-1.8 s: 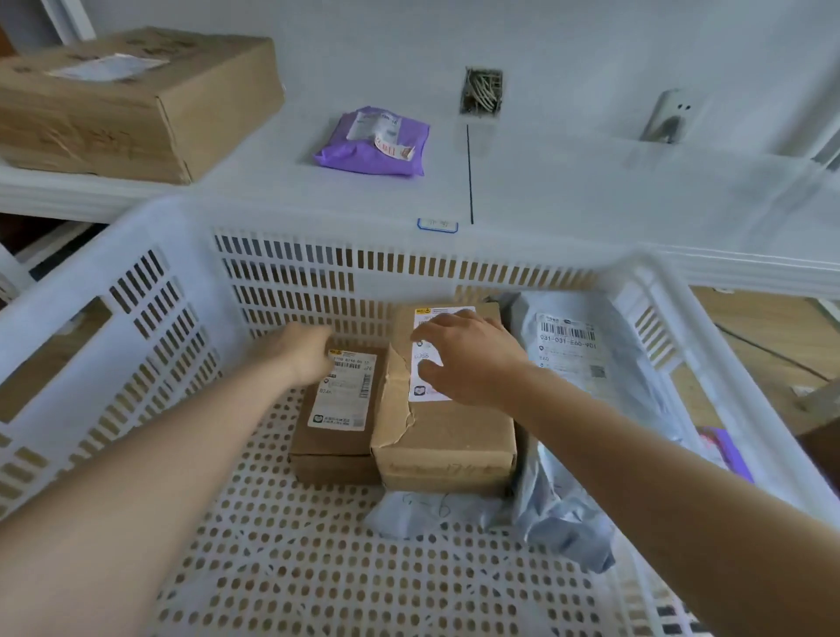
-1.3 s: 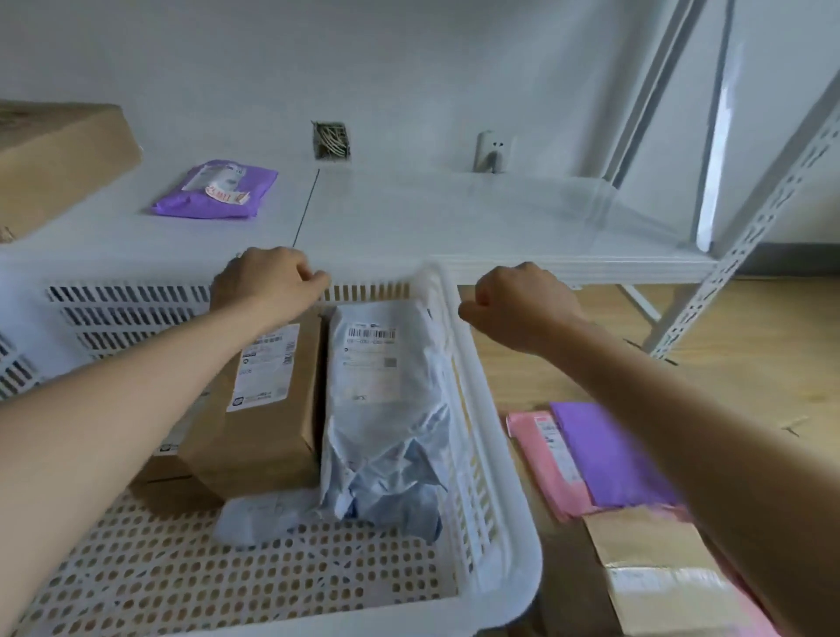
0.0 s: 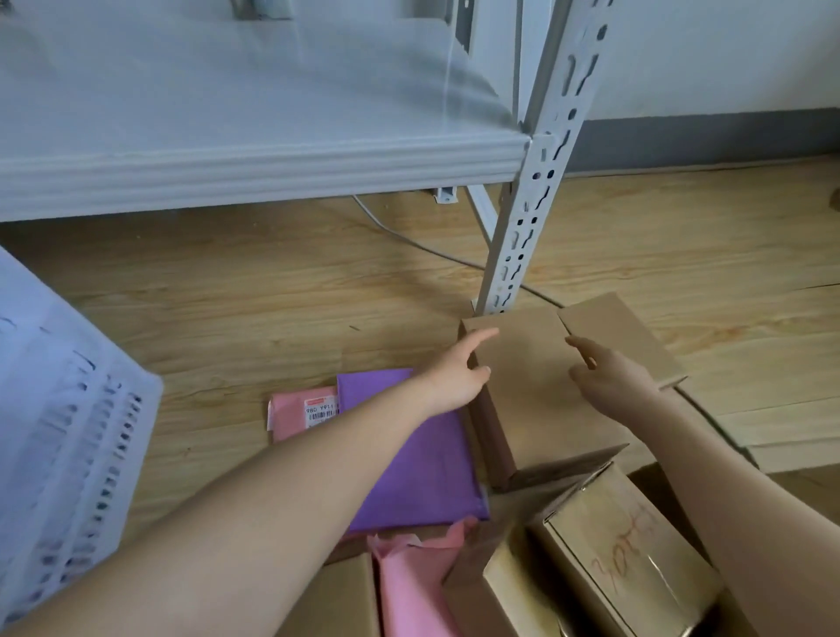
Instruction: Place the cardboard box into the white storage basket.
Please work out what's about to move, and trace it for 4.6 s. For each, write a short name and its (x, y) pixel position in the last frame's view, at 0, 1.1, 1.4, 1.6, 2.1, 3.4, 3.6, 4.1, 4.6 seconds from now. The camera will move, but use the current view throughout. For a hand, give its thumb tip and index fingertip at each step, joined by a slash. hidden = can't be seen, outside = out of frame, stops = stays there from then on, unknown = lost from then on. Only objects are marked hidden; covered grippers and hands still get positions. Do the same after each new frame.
large cardboard box with blue-topped label: (538, 394) (138, 263) outside outside outside outside outside outside outside
left hand: (485, 363)/(492, 327) outside outside unknown
right hand: (571, 366)/(559, 334) (202, 238)/(158, 184) unknown

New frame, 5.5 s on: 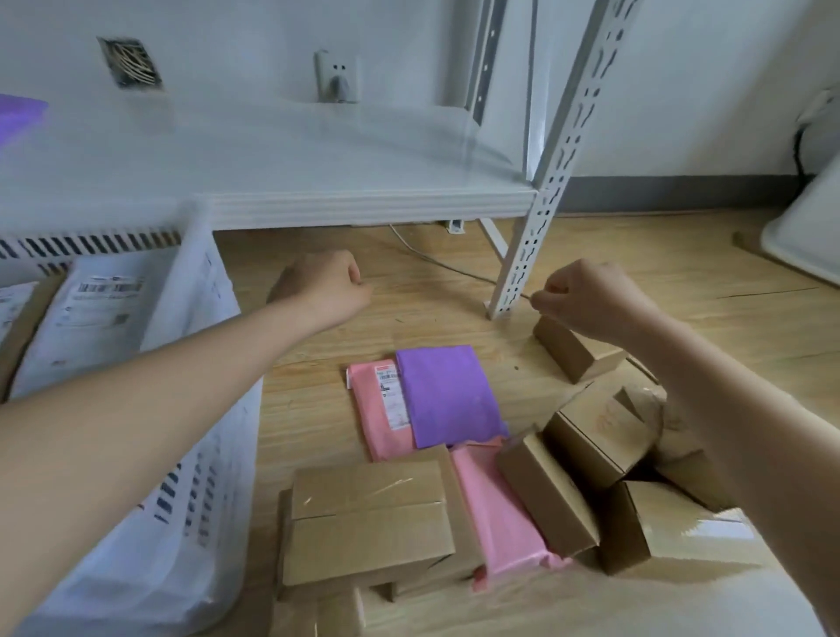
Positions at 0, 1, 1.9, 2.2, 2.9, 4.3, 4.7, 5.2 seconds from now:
small cardboard box with red writing: (604, 431) (596, 426) (390, 252) (196, 182) outside (130, 524) (125, 510) (125, 510)
left hand: (363, 281)/(362, 281) (528, 376)/(520, 352) (339, 202)/(302, 200) (205, 139)/(161, 95) outside (94, 539)/(157, 470) (24, 423)/outside (143, 260)/(155, 259)
right hand: (530, 293)/(544, 310) (581, 451)/(587, 363) (424, 345)/(452, 240) (208, 269)/(257, 149) outside (159, 509)/(175, 513) (48, 341)/(47, 320) (355, 291)/(329, 290)

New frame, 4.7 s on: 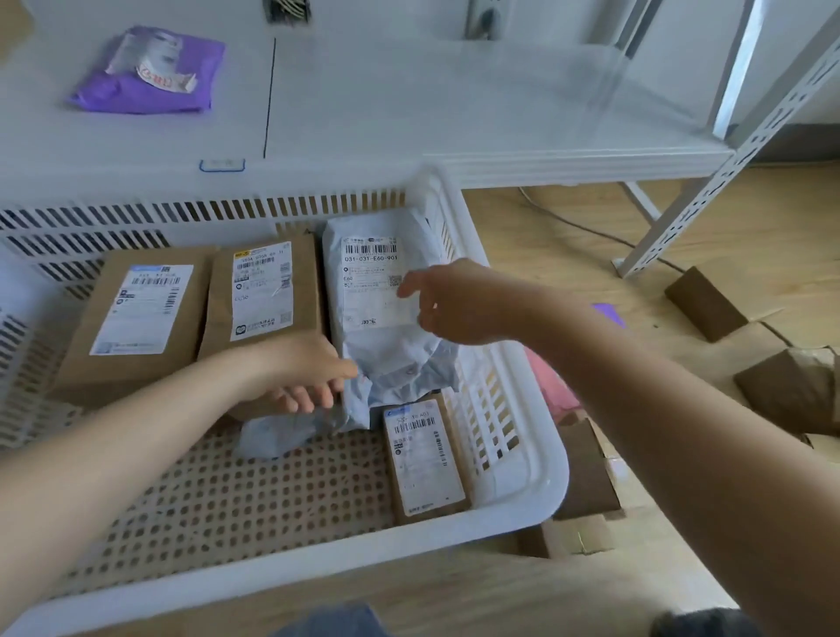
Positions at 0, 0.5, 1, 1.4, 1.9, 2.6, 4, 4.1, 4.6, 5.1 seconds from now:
clear-taped cardboard box with blue-topped label: (591, 470) (591, 470) (591, 470) (625, 433) (668, 252) (415, 176) (427, 414) (427, 422) (442, 435) (444, 445)
left hand: (353, 372)/(339, 393) (506, 234)/(501, 232) (606, 373)/(567, 346) (618, 364)/(573, 340) (677, 168)/(607, 127) (299, 72)/(267, 2) (405, 397)/(404, 335) (408, 419)/(413, 353) (413, 435)/(412, 350) (558, 245)/(551, 231)
right hand: (425, 307)/(393, 285) (691, 267)/(641, 263) (696, 480)/(628, 388) (688, 456)/(646, 347) (676, 327)/(763, 197) (551, 102)/(493, 127) (433, 389)/(412, 328) (444, 408)/(420, 369) (447, 388)/(432, 376) (718, 290)/(722, 295)

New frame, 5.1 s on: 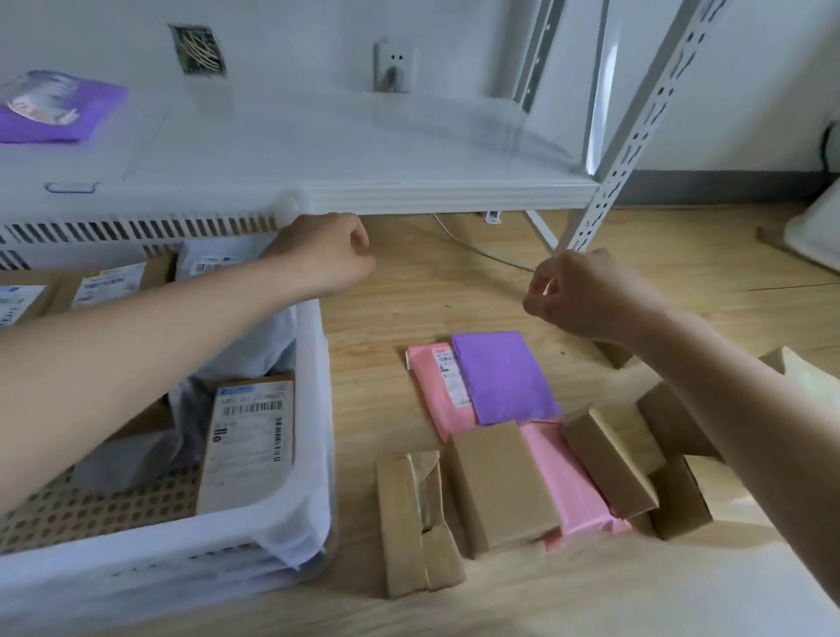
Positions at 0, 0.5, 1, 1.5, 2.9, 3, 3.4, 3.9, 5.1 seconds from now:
cardboard box with red-topped label: (499, 486) (499, 486) (496, 490) (490, 474) (132, 266) (86, 312) (97, 462) (150, 491) (172, 508)
left hand: (369, 256)/(370, 245) (487, 438)/(493, 397) (539, 472)/(491, 422) (534, 459)/(478, 402) (93, 235)/(41, 134) (35, 270)/(20, 197) (58, 407)/(85, 387) (111, 494)/(152, 421) (118, 490)/(171, 483)
right hand: (520, 298)/(527, 304) (554, 448)/(537, 428) (564, 485)/(534, 435) (567, 473)/(545, 429) (200, 255)/(193, 179) (146, 289)/(148, 227) (113, 407)/(103, 397) (173, 447)/(175, 426) (186, 447)/(201, 451)

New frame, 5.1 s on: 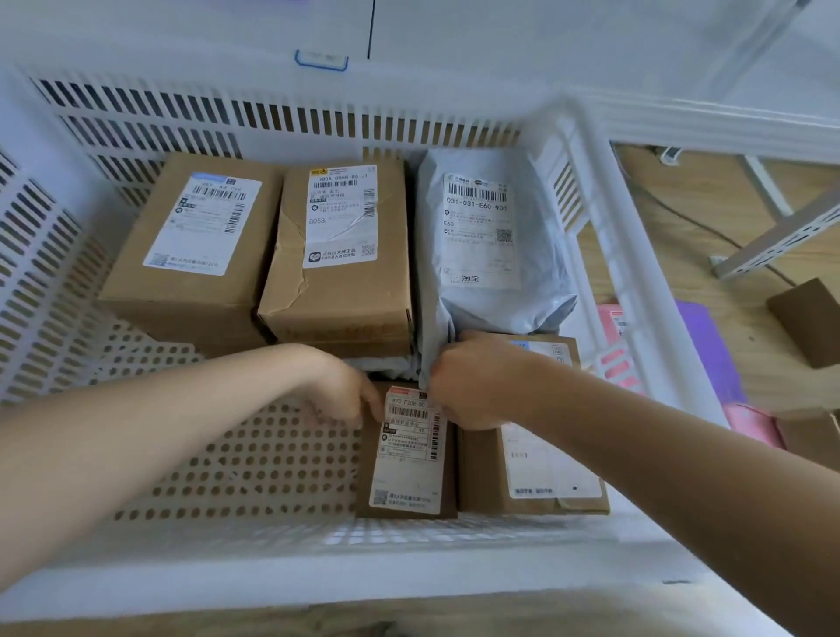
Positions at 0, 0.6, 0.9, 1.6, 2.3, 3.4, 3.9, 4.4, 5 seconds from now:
cardboard box with red-topped label: (408, 450) (419, 421) (419, 421) hidden hidden hidden hidden hidden hidden
creased cardboard box with white label: (645, 514) (645, 514) (645, 514) (651, 512) outside (434, 417) (416, 435) (418, 416) (418, 416)
left hand: (352, 421)/(387, 418) (578, 210)/(560, 215) (789, 239)/(782, 229) (656, 501)/(628, 422) outside (428, 388)/(428, 331) (367, 453)/(417, 371) (471, 319)/(464, 318) (798, 263)/(792, 257)
right hand: (436, 396)/(444, 400) (735, 272)/(762, 285) outside (765, 463)/(747, 450) outside (465, 373)/(449, 354) (468, 438)/(447, 386) (590, 376)/(592, 371) outside

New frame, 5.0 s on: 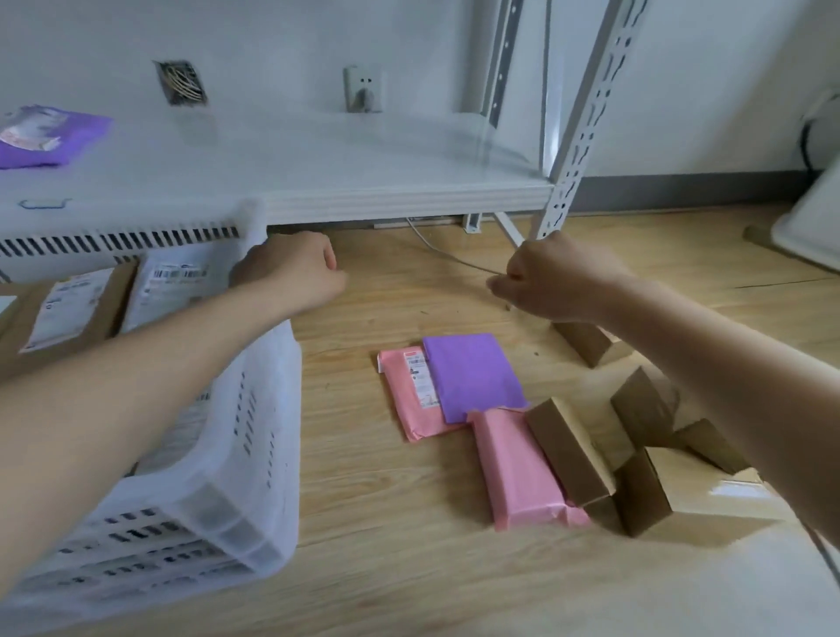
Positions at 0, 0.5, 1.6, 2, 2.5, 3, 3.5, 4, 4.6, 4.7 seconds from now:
narrow cardboard box with taped-over label: (571, 450) (571, 450) (582, 386) (521, 336) (297, 270) outside (51, 456) (47, 450) (103, 449) hidden
left hand: (334, 275)/(339, 272) (479, 355)/(474, 338) (503, 380)/(500, 365) (478, 310)/(474, 278) (278, 232)/(281, 201) (30, 340)/(47, 271) (77, 457)/(119, 376) (99, 418)/(112, 347) (271, 252)/(268, 243) (314, 254)/(312, 249)
right hand: (484, 275)/(526, 293) (602, 373)/(590, 359) (576, 395)/(580, 350) (529, 332)/(524, 294) (340, 248)/(327, 217) (80, 353)/(71, 300) (120, 446)/(105, 393) (128, 358)/(119, 338) (403, 281)/(435, 305) (451, 288)/(480, 309)

